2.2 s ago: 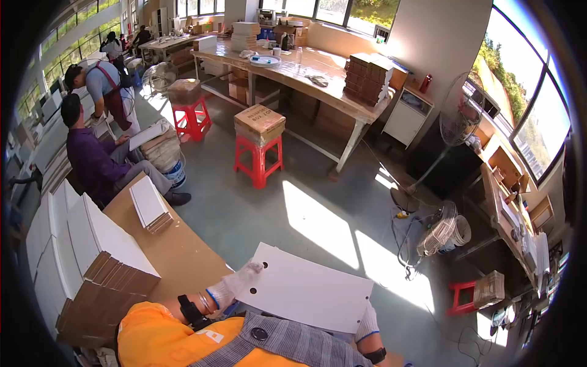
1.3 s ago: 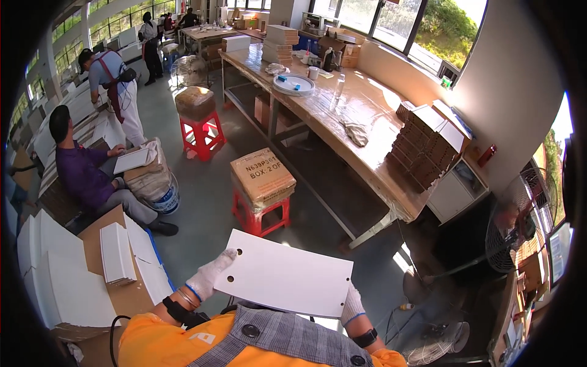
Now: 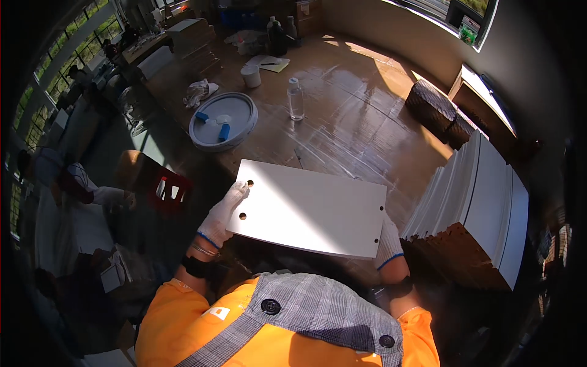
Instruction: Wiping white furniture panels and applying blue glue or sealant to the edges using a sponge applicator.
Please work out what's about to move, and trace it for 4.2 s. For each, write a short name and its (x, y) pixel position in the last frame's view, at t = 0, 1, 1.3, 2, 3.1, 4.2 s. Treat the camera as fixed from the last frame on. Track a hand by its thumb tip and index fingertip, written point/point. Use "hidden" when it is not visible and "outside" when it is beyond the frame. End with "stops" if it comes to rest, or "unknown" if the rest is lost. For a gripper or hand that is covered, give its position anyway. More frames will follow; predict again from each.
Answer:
stack of white panels: (307, 213) (346, 150) (343, 131) (337, 131) stops
white grooved panel with holes: (308, 207) (350, 146) (346, 126) stops
white wiping cloth: (341, 206) (341, 206) (341, 206) (342, 198) (345, 191) hidden
left hand: (235, 188)/(247, 183) (319, 108)/(323, 115) (319, 109)/(322, 116) (303, 111)/(288, 96) (290, 128)/(277, 108) (226, 199)/(230, 188)
right hand: (375, 210)/(368, 210) (401, 171)/(403, 176) (371, 203)/(385, 201) (332, 209)/(350, 193) (340, 202)/(354, 186) (348, 197)/(359, 186)

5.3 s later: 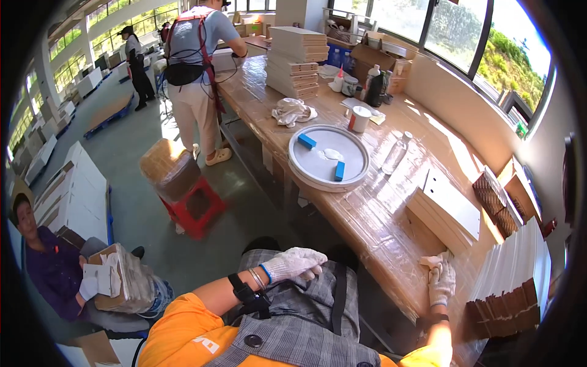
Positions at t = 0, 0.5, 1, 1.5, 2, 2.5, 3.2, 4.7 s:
white grooved panel with holes: (453, 203) (453, 203) (453, 200) (455, 209) (403, 222) (327, 240) (331, 249) (354, 263)
white wiping cloth: (435, 264) (453, 258) (446, 252) (454, 242) (407, 264) (381, 270) (320, 238) (325, 256)
left hand: (320, 258)/(324, 260) (366, 230)/(366, 233) (426, 188)/(419, 197) (436, 217)/(432, 222) (360, 221)/(369, 224) (291, 228)/(306, 223) (282, 233)/(302, 238) (308, 288)/(321, 267)
right hand: (437, 270)/(445, 262) (471, 252)/(465, 244) (454, 251)/(450, 245) (470, 231)/(452, 223) (414, 234)/(388, 235) (405, 238)/(387, 244) (312, 259)/(314, 238) (327, 265)/(329, 243)

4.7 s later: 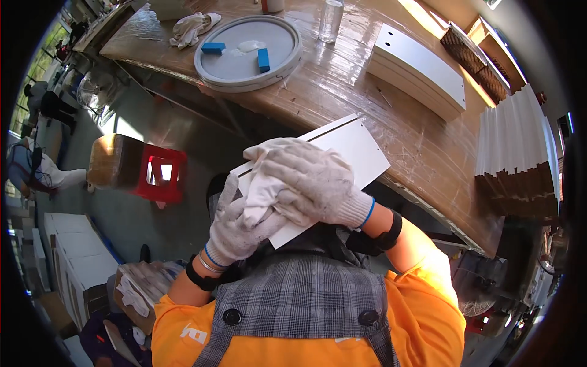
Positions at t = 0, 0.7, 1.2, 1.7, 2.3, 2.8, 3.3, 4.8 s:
white grooved panel with holes: (316, 176) (293, 176) (303, 174) (305, 163) (287, 145) (281, 139) (285, 140) (271, 140)
white wiping cloth: (275, 179) (356, 123) (302, 160) (412, 141) hidden hidden hidden hidden
blue sponge applicator: (263, 60) (263, 60) (263, 60) (263, 60) (261, 59) (268, 34) (262, 38) (240, 54)
left hand: (275, 227)/(275, 198) (247, 206)/(267, 186) (250, 194)/(261, 181) (245, 185)/(253, 176) (243, 175)/(259, 162) (242, 170)/(262, 158) (248, 173)/(263, 160) (247, 175)/(263, 154)
right hand: (283, 190)/(274, 158) (362, 121)/(362, 102) (314, 185)/(310, 157) (403, 113)/(413, 91) (275, 60)/(258, 60) (270, 34)/(268, 22) (266, 38)/(261, 26) (246, 53)/(241, 39)

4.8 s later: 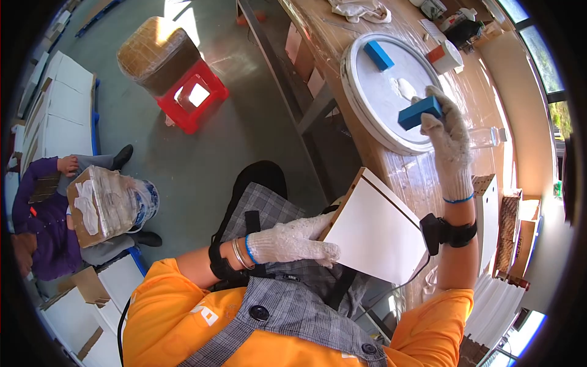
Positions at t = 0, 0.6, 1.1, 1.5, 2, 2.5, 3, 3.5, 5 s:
white grooved panel with holes: (378, 229) (376, 233) (375, 236) (374, 234) (377, 239) (382, 241) (379, 250) (384, 251) (400, 273)
blue sponge applicator: (419, 113) (383, 157) (380, 161) (388, 155) (406, 217) (339, 307) (331, 316) (421, 299) (389, 359)
left hand: (341, 252)/(350, 219) (344, 257)/(351, 220) (343, 257)/(350, 223) (342, 260)/(352, 224) (326, 219)/(354, 230) (335, 220)/(366, 235) (325, 231)/(370, 234) (332, 219)/(364, 230) (375, 293)/(388, 273)
right hand: (424, 120)/(429, 96) (385, 166)/(387, 131) (384, 169)/(386, 132) (392, 165)/(391, 131) (418, 228)/(428, 173) (337, 305)/(338, 285) (337, 315)/(332, 297) (427, 301)/(449, 270) (357, 350)/(406, 347)

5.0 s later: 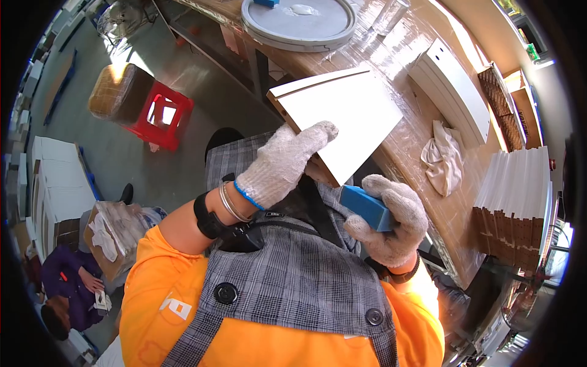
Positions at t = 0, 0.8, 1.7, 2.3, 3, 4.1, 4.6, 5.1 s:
white grooved panel with holes: (338, 119) (338, 125) (329, 121) (328, 118) (331, 136) (328, 136) (324, 133) (317, 132)
blue sponge applicator: (366, 207) (369, 210) (392, 189) (413, 160) (441, 155) (425, 154) (410, 144) (374, 109)
left hand: (325, 153)/(327, 127) (329, 140)/(332, 133) (286, 135)/(294, 132) (282, 141)/(286, 131) (269, 153)/(290, 134) (276, 154)/(265, 123) (277, 154)/(276, 130) (271, 136)/(292, 124)
right hand: (341, 231)/(386, 187) (343, 221)/(390, 189) (379, 205)/(409, 173) (425, 163)/(417, 148) (455, 160)/(448, 143) (436, 154)/(422, 138) (425, 141)/(410, 133) (395, 107)/(363, 101)

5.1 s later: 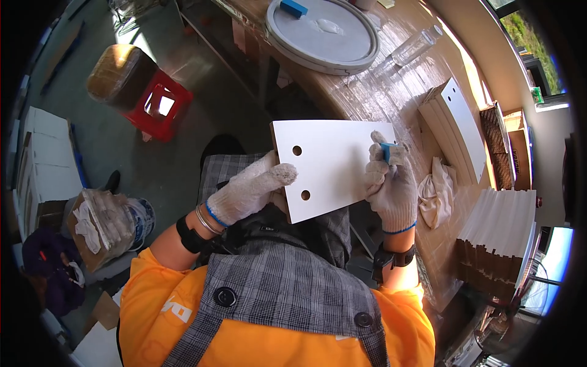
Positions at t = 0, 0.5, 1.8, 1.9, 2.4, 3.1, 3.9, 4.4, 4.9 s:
white grooved panel with holes: (335, 167) (327, 167) (327, 166) (327, 166) (325, 166) (326, 158) (414, 144) (449, 246) (526, 274)
blue sponge applicator: (392, 153) (364, 120) (293, 94) (293, 94) (293, 94) (340, 46) (349, 53) stops
left hand: (293, 169)/(307, 151) (310, 174)/(314, 147) (318, 172)/(313, 158) (318, 171)/(313, 158) (317, 173)/(314, 155) (292, 168)/(299, 158) (363, 183)/(370, 150) (409, 285)/(431, 264) (401, 234)/(423, 215)
right hand: (407, 149)/(377, 136) (381, 110)/(348, 114) (277, 114)/(289, 79) (276, 116)/(288, 80) (278, 114)/(289, 78) (332, 56)/(345, 38) (369, 207)/(384, 175) (433, 281)/(437, 260) (508, 305)/(513, 288)

